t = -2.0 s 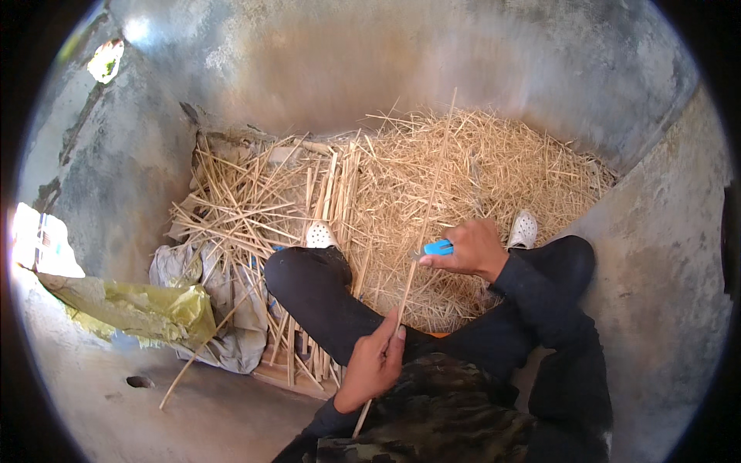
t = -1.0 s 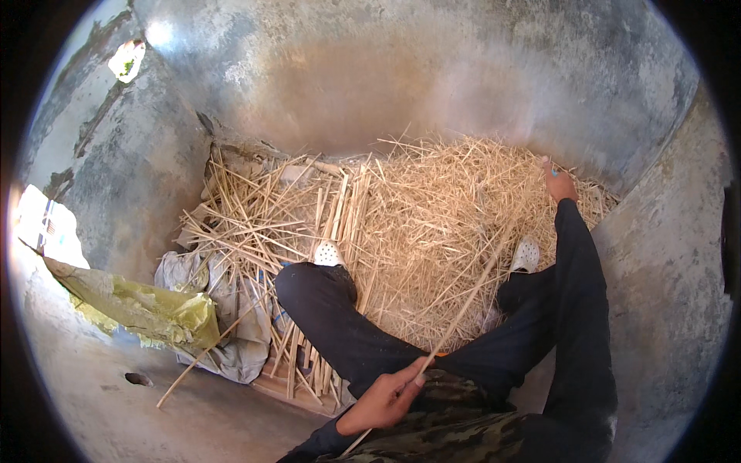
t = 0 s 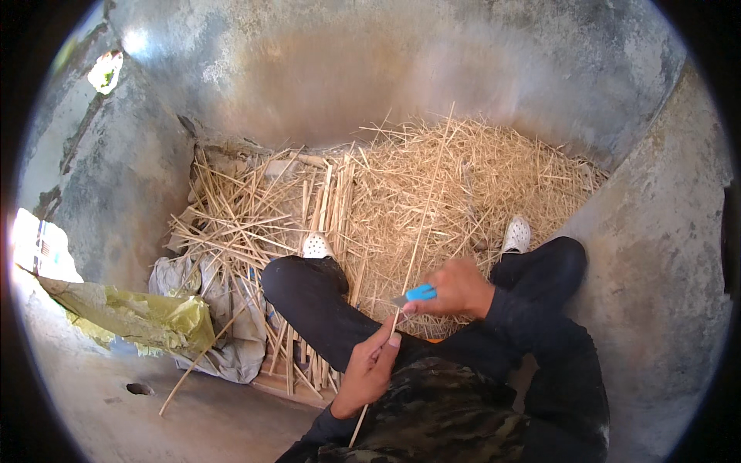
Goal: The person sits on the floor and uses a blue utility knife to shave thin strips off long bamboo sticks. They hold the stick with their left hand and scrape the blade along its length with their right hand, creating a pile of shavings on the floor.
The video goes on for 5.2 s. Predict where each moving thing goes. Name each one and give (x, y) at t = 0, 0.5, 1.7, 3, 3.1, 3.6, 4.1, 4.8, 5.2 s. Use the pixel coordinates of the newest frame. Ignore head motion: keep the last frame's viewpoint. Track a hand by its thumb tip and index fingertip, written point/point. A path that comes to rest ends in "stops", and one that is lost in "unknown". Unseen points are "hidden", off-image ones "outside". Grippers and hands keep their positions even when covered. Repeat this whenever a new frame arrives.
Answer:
long bamboo strip: (410, 275) (405, 269) (464, 279) (468, 168) (461, 176) (441, 197) (442, 192) (448, 183) (446, 179)
blue utility knife: (421, 294) (425, 258) (560, 167) (491, 161) (492, 164) (462, 191) (451, 220) (468, 183) (463, 190)
left hand: (397, 336)/(401, 315) (400, 332)/(405, 313) (421, 358)/(431, 347) (446, 198)/(456, 199) (445, 197)/(455, 199) (436, 207)/(440, 211) (445, 221)/(439, 217) stops
right hand: (413, 281)/(440, 269) (417, 263)/(449, 254) (551, 144)/(548, 167) (480, 149)/(473, 164) (478, 156)/(475, 172) (446, 195)/(471, 209) (442, 212)/(461, 222) (451, 188)/(474, 205) (452, 187)/(472, 205)

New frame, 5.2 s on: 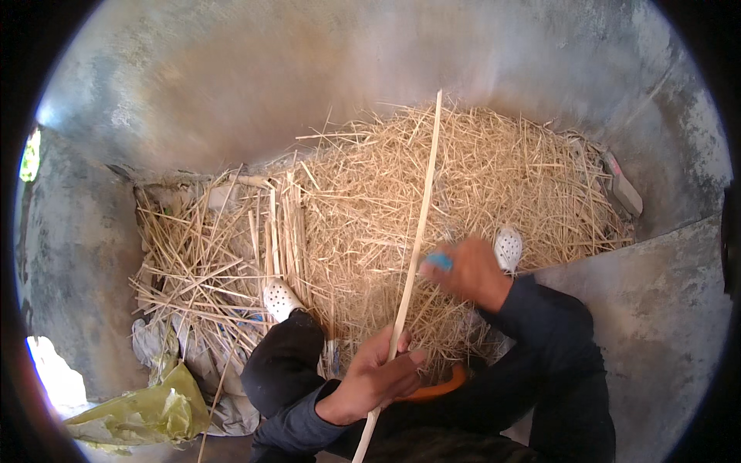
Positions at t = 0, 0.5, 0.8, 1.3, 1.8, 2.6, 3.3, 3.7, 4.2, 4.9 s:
long bamboo strip: (411, 278) (422, 288) (459, 327) (377, 286) (402, 264) (412, 274) (406, 292) (412, 295) (420, 314) (422, 320)
blue utility knife: (439, 262) (452, 237) (528, 159) (481, 215) (441, 267) (451, 232) (442, 267) (433, 287) (437, 267) (444, 277)
left hand: (423, 355)/(408, 350) (425, 383)/(407, 379) (439, 419)/(423, 416) (398, 302)/(392, 311) (408, 302)/(411, 309) (420, 305)/(417, 310) (404, 350)/(409, 352) (417, 363)/(416, 368) (417, 398)/(414, 403) (420, 423)/(413, 421)
right hand: (422, 272)/(451, 271) (446, 247)/(463, 239) (522, 151)/(531, 172) (475, 244)/(491, 220) (421, 281)/(456, 267) (428, 248)/(469, 234) (418, 301)/(453, 277) (425, 295)/(464, 275) (424, 272)/(430, 252) (435, 290)/(459, 268)

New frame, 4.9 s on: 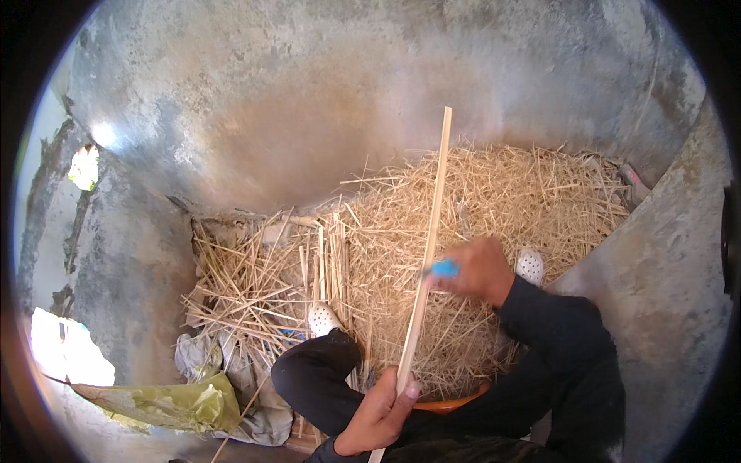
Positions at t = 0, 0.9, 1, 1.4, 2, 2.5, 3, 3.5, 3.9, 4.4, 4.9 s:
long bamboo strip: (421, 295) (394, 294) (390, 291) (409, 293) (404, 294) (386, 292) (410, 298) (420, 300) (448, 325) (403, 308) (400, 305)
blue utility knife: (443, 269) (451, 238) (421, 314) (429, 306) (431, 280) (420, 307) (445, 247) (438, 272) (494, 181) (420, 320) (429, 283)
left hand: (418, 386)/(415, 389) (393, 360)/(402, 346) (393, 355)/(400, 336) (408, 358)/(409, 332) (409, 347)/(410, 326) (395, 355)/(394, 329) (409, 364)/(406, 336) (409, 383)/(405, 355) (407, 422)/(408, 399) (396, 385)/(392, 354) (393, 385)/(386, 353)
right hand: (432, 273)/(461, 266) (441, 244)/(471, 251) (412, 320)/(446, 302) (411, 335)/(448, 307) (415, 303)/(455, 276) (411, 318)/(441, 297) (424, 268)/(460, 264) (425, 276)/(457, 266) (473, 184)/(501, 200) (412, 326)/(445, 305) (413, 310)/(451, 293)

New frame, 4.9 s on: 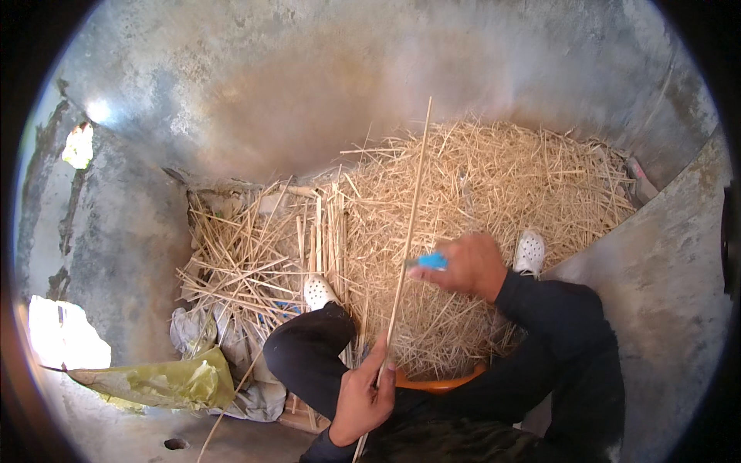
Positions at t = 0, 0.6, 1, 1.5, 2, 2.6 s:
long bamboo strip: (401, 284) (410, 288) (429, 301) (455, 325) (399, 290) (400, 290)
blue utility knife: (432, 262) (450, 232) (471, 193) (549, 152) (418, 300) (414, 312)
left hand: (391, 368)/(385, 334) (392, 384)/(387, 347) (398, 405)/(399, 381) (387, 431)/(390, 412) (390, 374)/(385, 343) (391, 379)/(392, 347)
right hand: (414, 290)/(454, 273) (427, 256)/(467, 244) (458, 193)/(491, 199) (531, 141)/(549, 171) (406, 311)/(443, 292) (405, 322)/(438, 294)

